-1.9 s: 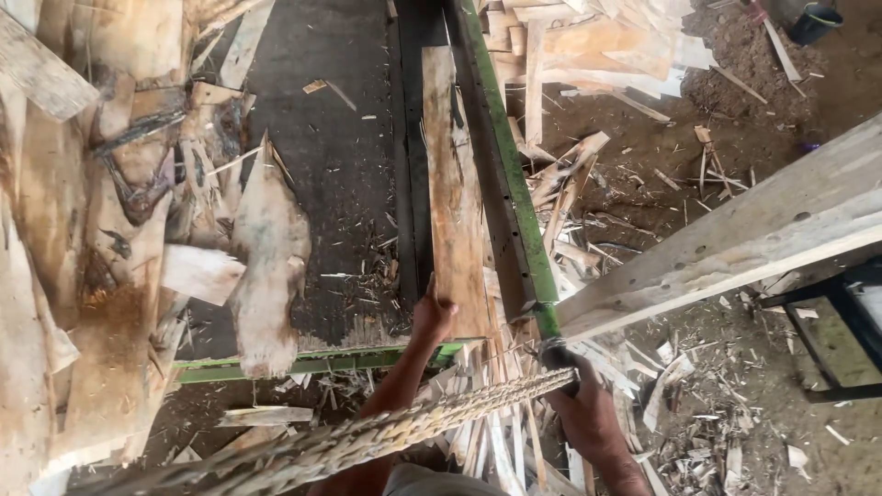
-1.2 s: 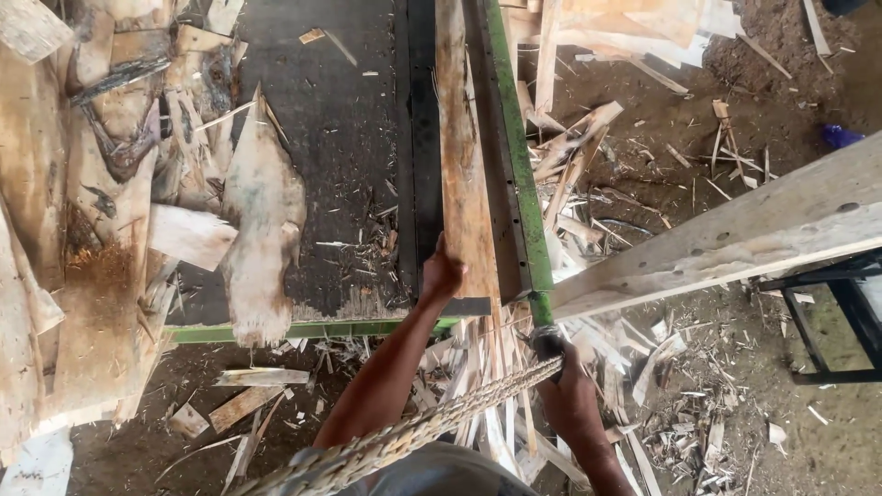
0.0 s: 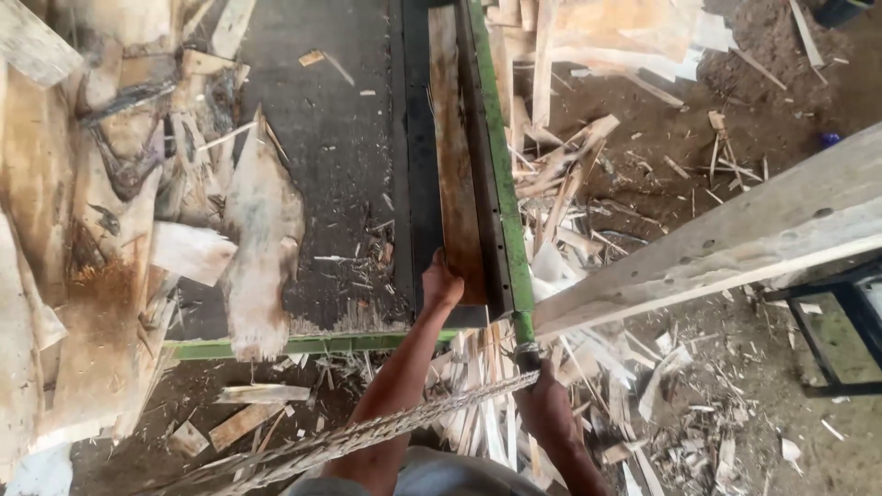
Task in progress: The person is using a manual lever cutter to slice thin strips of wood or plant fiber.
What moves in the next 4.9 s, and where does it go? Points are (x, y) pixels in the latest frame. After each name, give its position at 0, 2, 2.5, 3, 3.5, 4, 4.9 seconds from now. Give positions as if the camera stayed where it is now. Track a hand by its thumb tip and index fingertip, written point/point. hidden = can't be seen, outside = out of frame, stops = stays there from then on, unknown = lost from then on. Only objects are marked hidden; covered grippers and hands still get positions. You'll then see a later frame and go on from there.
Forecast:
green cutter lever with blade: (502, 179) (516, 168) (516, 168) (516, 168) (516, 168) (522, 180) (514, 166)
long narrow tan veneer strip: (455, 158) (352, 327) (120, 436) (335, 181) (426, 235) (443, 220) (463, 186)
left hand: (454, 273)/(443, 241) (265, 480)/(293, 430) outside (363, 390)/(369, 365) (429, 365)/(421, 337) (449, 332)/(437, 295) (452, 290)/(447, 257)
right hand: (523, 381)/(537, 366) (471, 384)/(487, 362) (378, 258)/(388, 224) (371, 233)/(388, 222) (517, 373)/(513, 351) (540, 408)/(550, 359) (544, 389)/(560, 346)

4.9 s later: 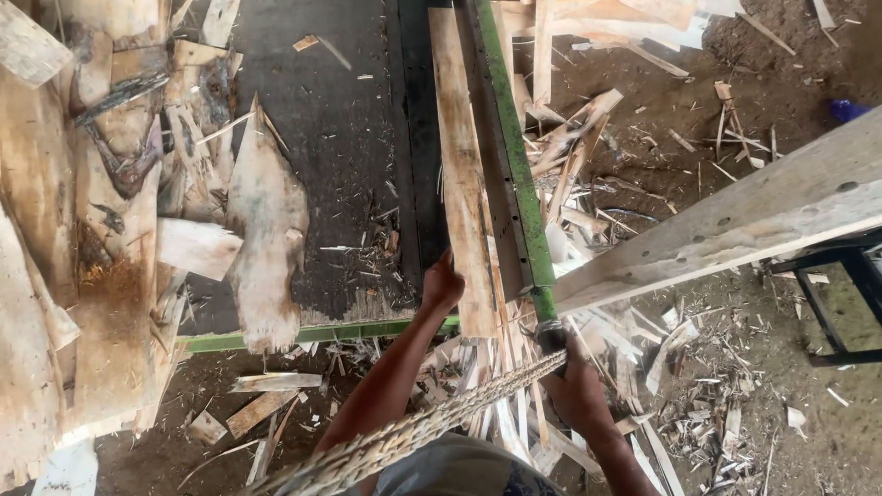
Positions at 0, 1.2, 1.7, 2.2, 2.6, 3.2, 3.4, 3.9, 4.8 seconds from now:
green cutter lever with blade: (513, 152) (511, 139) (514, 175) (513, 138) (540, 137) stops
long narrow tan veneer strip: (462, 172) (459, 160) (461, 184) (435, 221) (422, 286) (172, 320) (46, 397) hidden hidden
left hand: (453, 278)/(447, 245) (606, 342)/(603, 339) (461, 320)/(453, 317) (435, 391)/(439, 389) (393, 422)/(395, 417) (187, 437)/(194, 431) outside/(58, 480) outside (142, 398)/(83, 362)
right hand: (546, 372)/(562, 329) (549, 353)/(545, 355) (545, 383)/(549, 361) (562, 373)/(541, 359) (424, 458)/(432, 419) (419, 427)/(416, 412) (358, 412)/(352, 396) outside (321, 325)/(336, 288)

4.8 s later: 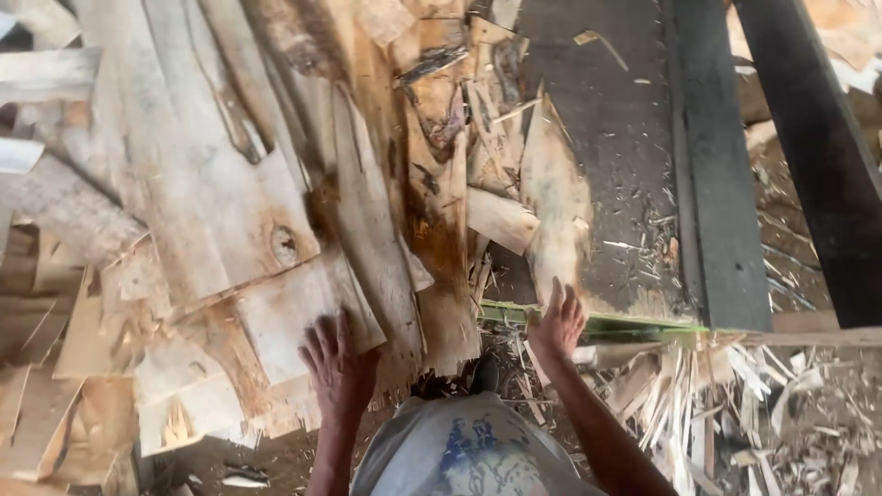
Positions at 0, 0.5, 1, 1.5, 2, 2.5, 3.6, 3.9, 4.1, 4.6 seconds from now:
green cutter lever with blade: (813, 138) (813, 138) (813, 138) (813, 138) (797, 180) (793, 186) (768, 188) (791, 184) (794, 187) (753, 188)
pointed leaf-shaped veneer piece: (555, 207) (574, 194) (669, 273) (681, 232) (710, 237) (708, 208) (711, 215) (716, 205) (711, 213) (692, 203)
left hand: (382, 354)/(340, 311) (373, 343)/(333, 300) (542, 344)/(529, 321) (626, 317)/(606, 301) (644, 312)/(625, 294) (647, 278)/(636, 274) (695, 270)/(654, 240) (677, 256)/(668, 246) (649, 237)/(651, 241) (649, 223)/(628, 208)
right hand: (527, 312)/(554, 279) (591, 313)/(598, 284) (619, 362)/(620, 358) (792, 393)/(761, 374) (838, 405)/(831, 367) (848, 395)/(845, 365) (811, 390)/(816, 369) (826, 391)/(833, 367) (845, 396)/(837, 368) (788, 394)/(795, 364)

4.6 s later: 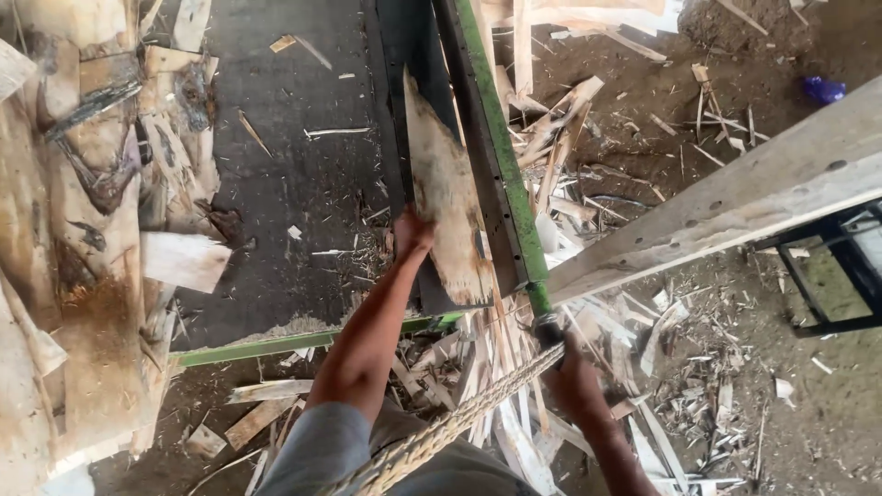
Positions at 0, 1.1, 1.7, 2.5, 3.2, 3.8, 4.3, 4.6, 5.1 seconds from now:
green cutter lever with blade: (499, 165) (478, 156) (501, 170) (500, 165) (489, 154) (484, 165) (488, 167) (497, 173) (500, 163)
pointed leaf-shaped veneer piece: (445, 193) (417, 181) (410, 186) (378, 229) (388, 235) (375, 236) (361, 208) (382, 233) (408, 228)
left hand: (433, 217)/(413, 205) (425, 221)/(416, 220) (408, 215)/(407, 213) (344, 234)/(343, 215) (371, 213)/(392, 207) (363, 212)/(372, 201) (337, 214)/(329, 205) (348, 226)/(349, 229) (404, 243)/(406, 243)
right hand: (552, 369)/(559, 336) (525, 363)/(536, 339) (546, 371)/(556, 347) (556, 366)/(566, 330) (556, 359)/(563, 328) (551, 369)/(554, 359) (555, 361)/(550, 346) (536, 357)/(540, 340) (560, 352)/(553, 337)

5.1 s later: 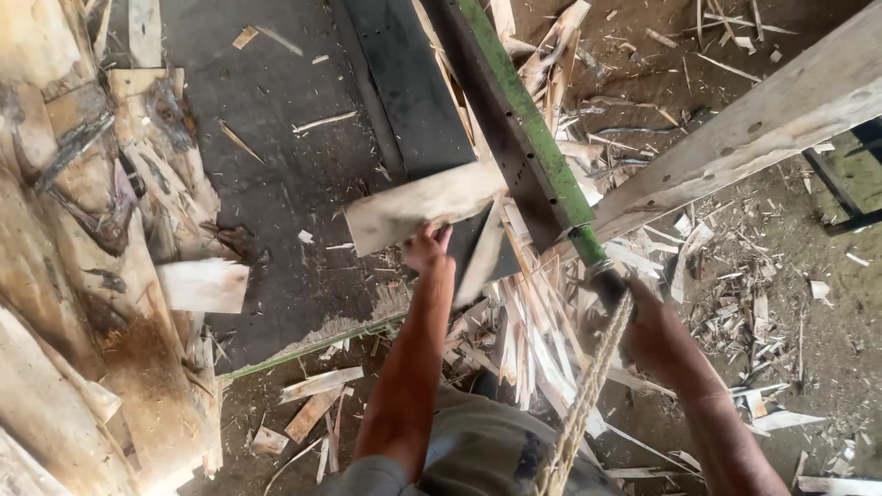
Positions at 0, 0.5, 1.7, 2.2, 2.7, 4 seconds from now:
green cutter lever with blade: (524, 117) (522, 112) outside stops
pointed leaf-shaped veneer piece: (425, 204) (423, 194) (352, 360) outside hidden hidden
left hand: (424, 220)/(424, 219) (425, 219)/(424, 216) (345, 381)/(343, 380) outside (98, 430)/(51, 438) (6, 454)/(1, 455)

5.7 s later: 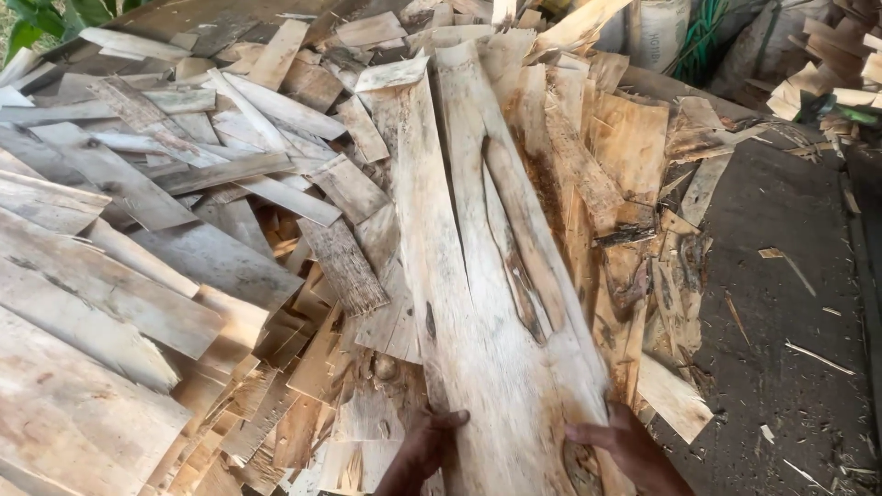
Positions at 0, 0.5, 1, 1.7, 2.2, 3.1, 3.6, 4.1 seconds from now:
wide split veneer sheet with knot: (489, 269) (555, 232) (626, 269) (704, 310) stops
long pale tapered veneer strip: hidden (411, 225) (411, 225) (456, 212) (528, 264) (601, 330) (630, 284) (740, 330)
left hand: (466, 413)/(457, 395) (521, 402)/(514, 372) (515, 388)/(499, 345) (417, 350)/(418, 355) (477, 411)/(454, 374) (572, 345)/(554, 331) (645, 364)/(631, 363) (732, 299)/(689, 258)

